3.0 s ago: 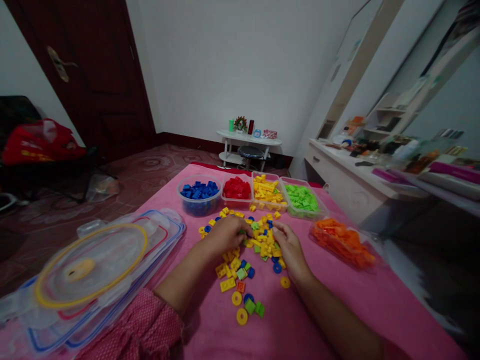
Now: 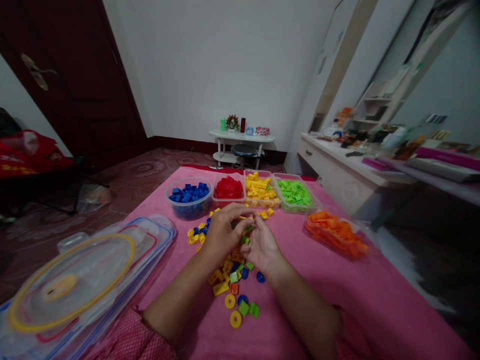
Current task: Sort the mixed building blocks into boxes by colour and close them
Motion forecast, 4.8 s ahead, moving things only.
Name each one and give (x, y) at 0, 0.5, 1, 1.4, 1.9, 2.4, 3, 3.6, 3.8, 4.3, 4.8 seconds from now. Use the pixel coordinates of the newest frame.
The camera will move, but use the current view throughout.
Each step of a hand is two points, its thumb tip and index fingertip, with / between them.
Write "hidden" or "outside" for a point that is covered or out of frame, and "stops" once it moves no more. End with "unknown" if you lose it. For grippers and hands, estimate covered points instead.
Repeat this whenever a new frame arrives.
handful of green blocks: (247, 235) (277, 203) (267, 217) (258, 231) (254, 234) (270, 219) (300, 189) hidden hidden hidden hidden
left hand: (249, 218)/(255, 214) (228, 211)/(235, 208) (235, 216)/(243, 214) (252, 234)/(258, 227) (250, 235)/(254, 228) (233, 215)/(234, 208) (233, 221)/(235, 214) (237, 228)/(241, 221) stops
right hand: (251, 213)/(241, 217) (283, 194)/(281, 193) unknown

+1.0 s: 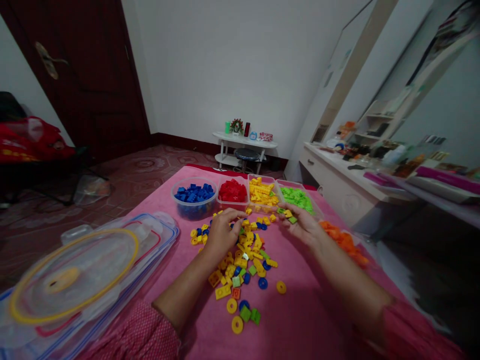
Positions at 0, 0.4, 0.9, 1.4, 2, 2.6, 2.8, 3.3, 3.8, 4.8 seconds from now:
handful of green blocks: (273, 223) (263, 237) (259, 239) (275, 225) (304, 197) hidden hidden hidden hidden hidden
left hand: (242, 220)/(249, 218) (258, 239)/(263, 233) (255, 240)/(259, 233) (239, 219)/(240, 211) (238, 224)/(240, 217) (241, 232)/(245, 225) (241, 232)/(245, 225) (242, 233)/(245, 224) (242, 233)/(245, 224) (245, 229)/(240, 242)

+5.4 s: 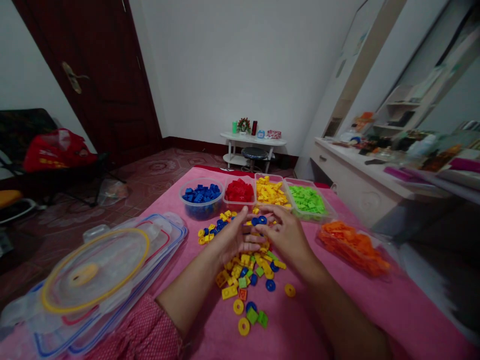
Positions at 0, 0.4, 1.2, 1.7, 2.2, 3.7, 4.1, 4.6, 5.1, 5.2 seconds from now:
left hand: (250, 208)/(259, 217) (218, 185)/(220, 185) (250, 233)/(255, 237) (250, 269)/(251, 260) (256, 262)/(253, 252) (253, 231)/(255, 228) (243, 230)/(247, 227) (248, 237)/(248, 232) (249, 281)/(246, 267) (250, 283)/(246, 267)
right hand: (263, 223)/(260, 211) (252, 244)/(241, 235) (283, 250)/(281, 251) (279, 260)/(275, 254) (277, 242)/(276, 240) unknown

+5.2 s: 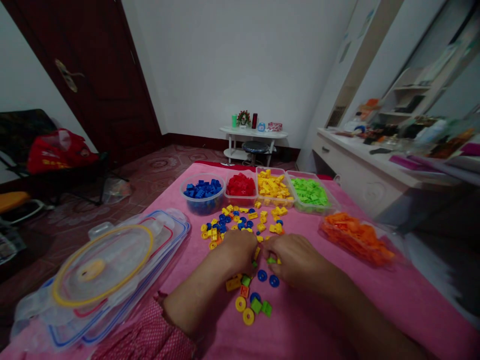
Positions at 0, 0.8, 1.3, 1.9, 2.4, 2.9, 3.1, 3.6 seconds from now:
handful of green blocks: (272, 259) hidden hidden hidden (266, 228) (264, 260) (265, 261) (265, 247)
left hand: (253, 275)/(250, 260) (257, 268)/(259, 260) (254, 268)/(254, 264) (266, 229)/(262, 227) (269, 219)/(261, 216) (246, 271)/(252, 265) (247, 285)/(252, 271) (256, 253)/(254, 250)
right hand: (276, 267)/(266, 265) (290, 253)/(279, 251) (283, 263)/(275, 262) (265, 238)/(259, 225) (265, 231)/(260, 221) (264, 263)/(258, 261) (266, 263)/(261, 258) (262, 253)/(258, 251)

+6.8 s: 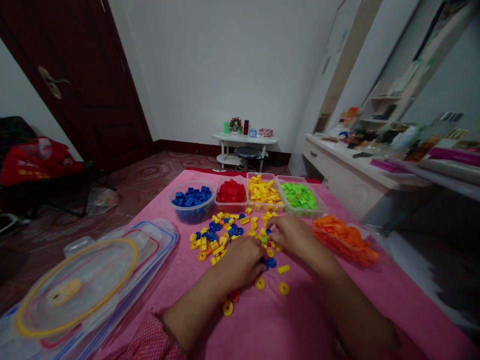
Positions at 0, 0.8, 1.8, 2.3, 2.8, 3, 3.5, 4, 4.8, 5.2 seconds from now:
handful of blue blocks: hidden (245, 240) (220, 209) (210, 196) hidden hidden hidden hidden hidden hidden
handful of yellow blocks: hidden hidden hidden hidden hidden hidden (255, 227) (246, 229) (250, 217) (264, 214)
left hand: (264, 264)/(266, 261) (254, 218)/(259, 229) unknown
right hand: (275, 234)/(270, 231) (261, 235)/(253, 233) (258, 211)/(254, 209) (256, 222)/(252, 214) (256, 240)/(247, 234) (257, 249)/(247, 237) (261, 229)/(252, 222) (253, 230)/(243, 224) (252, 220)/(248, 204) (262, 203)/(260, 200)

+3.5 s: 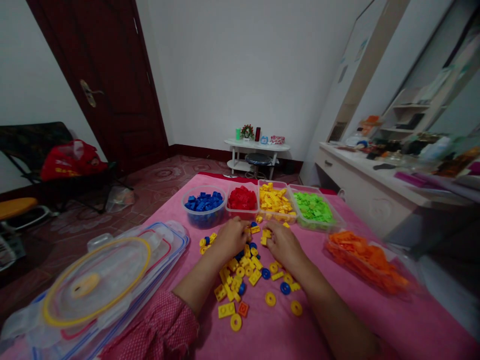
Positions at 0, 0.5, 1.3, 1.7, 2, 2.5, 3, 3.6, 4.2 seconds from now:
handful of yellow blocks: (265, 237) (256, 238) (262, 227) (276, 224) (281, 195) hidden hidden hidden hidden
orange round block: (210, 262) (210, 262) (210, 262) (210, 262) (210, 262) (213, 261) (234, 232) (363, 227) hidden
left hand: (247, 235)/(254, 232) (251, 243)/(253, 235) (262, 225)/(266, 213) (249, 207)/(255, 205) (205, 183)/(212, 183) (199, 182)/(207, 180) (208, 187)/(214, 187) (220, 194)/(224, 192) (220, 195)/(224, 195)
right hand: (272, 240)/(263, 231) (263, 241)/(253, 233) (264, 230)/(260, 212) (274, 213)/(272, 209) (282, 182)/(281, 185) (216, 264)/(215, 261) (232, 234)/(231, 235) (350, 226)/(352, 225) (241, 328)/(233, 325)

